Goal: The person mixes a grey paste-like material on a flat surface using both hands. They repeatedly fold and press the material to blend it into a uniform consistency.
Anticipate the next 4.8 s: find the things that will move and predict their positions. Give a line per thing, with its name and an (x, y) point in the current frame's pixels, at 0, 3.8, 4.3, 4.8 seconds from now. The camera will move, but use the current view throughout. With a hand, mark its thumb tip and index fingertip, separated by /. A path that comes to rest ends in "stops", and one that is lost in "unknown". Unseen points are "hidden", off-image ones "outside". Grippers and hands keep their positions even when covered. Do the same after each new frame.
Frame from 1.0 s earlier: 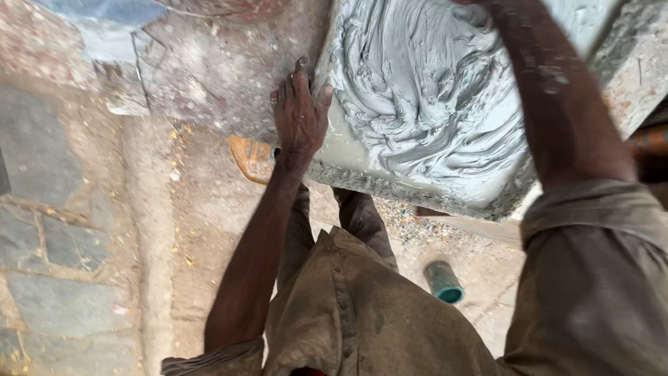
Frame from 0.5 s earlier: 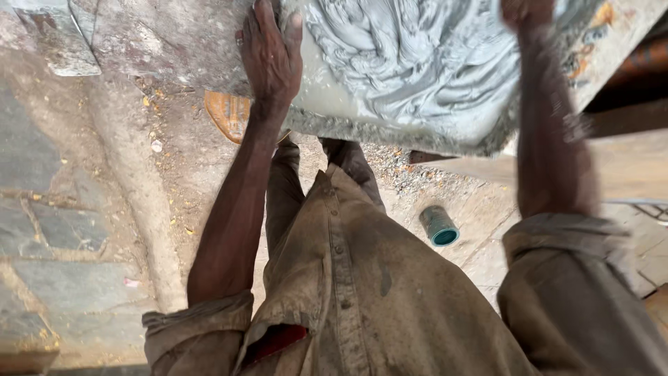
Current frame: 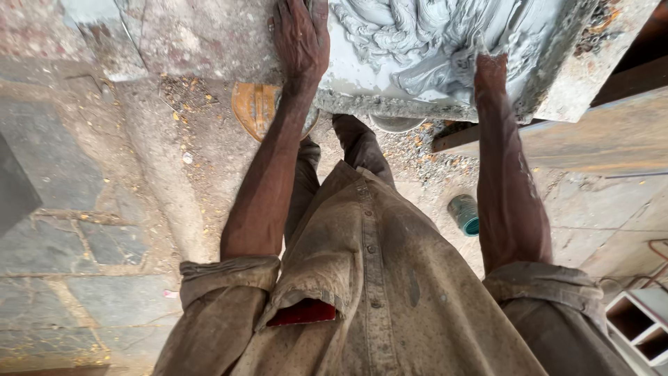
grey paste: (428, 37) (436, 46) (446, 20) outside
right hand: (466, 41)/(480, 40) outside (419, 69)/(422, 40) outside

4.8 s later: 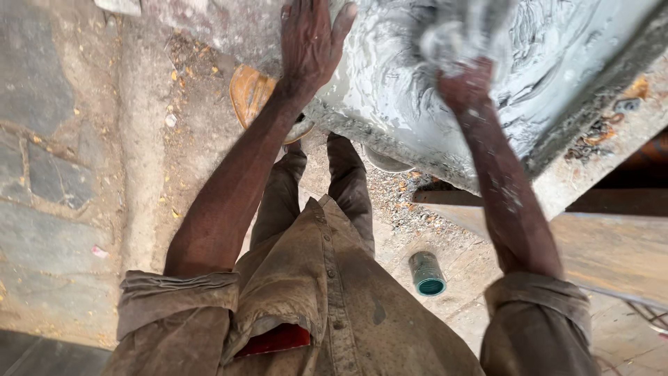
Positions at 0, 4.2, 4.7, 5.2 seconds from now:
grey paste: (464, 57) hidden hidden (443, 107)

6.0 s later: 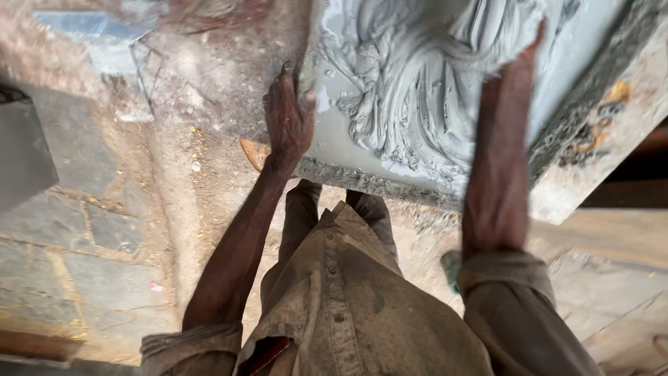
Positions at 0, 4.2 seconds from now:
grey paste: (423, 78) (458, 87)
left hand: (312, 92)/(289, 67) (327, 72)/(298, 47)
right hand: outside (448, 80)/(449, 78)

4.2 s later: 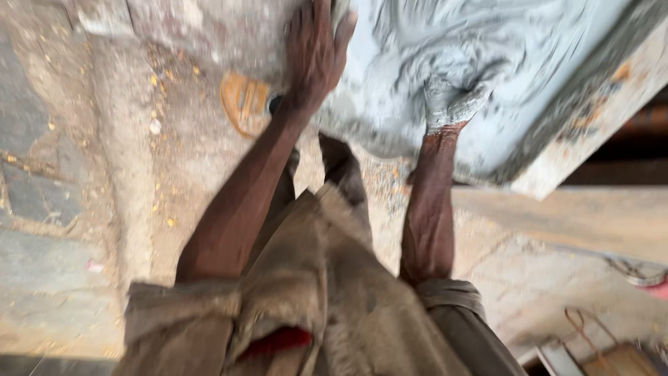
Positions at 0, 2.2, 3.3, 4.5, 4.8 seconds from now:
grey paste: (470, 57) (470, 35) (449, 21) (464, 30) (461, 36)
left hand: (359, 7)/outside (355, 1)/outside (346, 16)/outside (359, 10)/outside (360, 13)/outside
right hand: (462, 48)/(461, 47) (391, 45)/(376, 42) outside (410, 55)/(427, 43) (449, 14)/outside

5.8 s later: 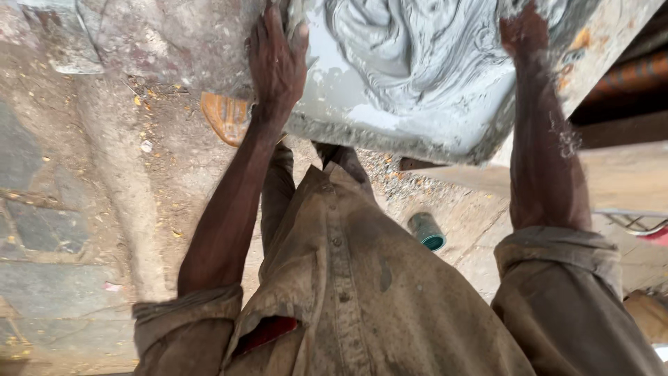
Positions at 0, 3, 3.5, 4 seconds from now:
left hand: (309, 22)/outside (297, 15)/outside unknown

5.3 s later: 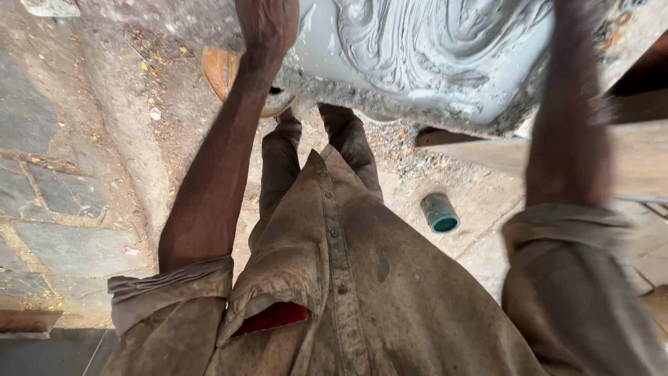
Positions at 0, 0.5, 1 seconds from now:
grey paste: hidden (430, 43) (434, 9)

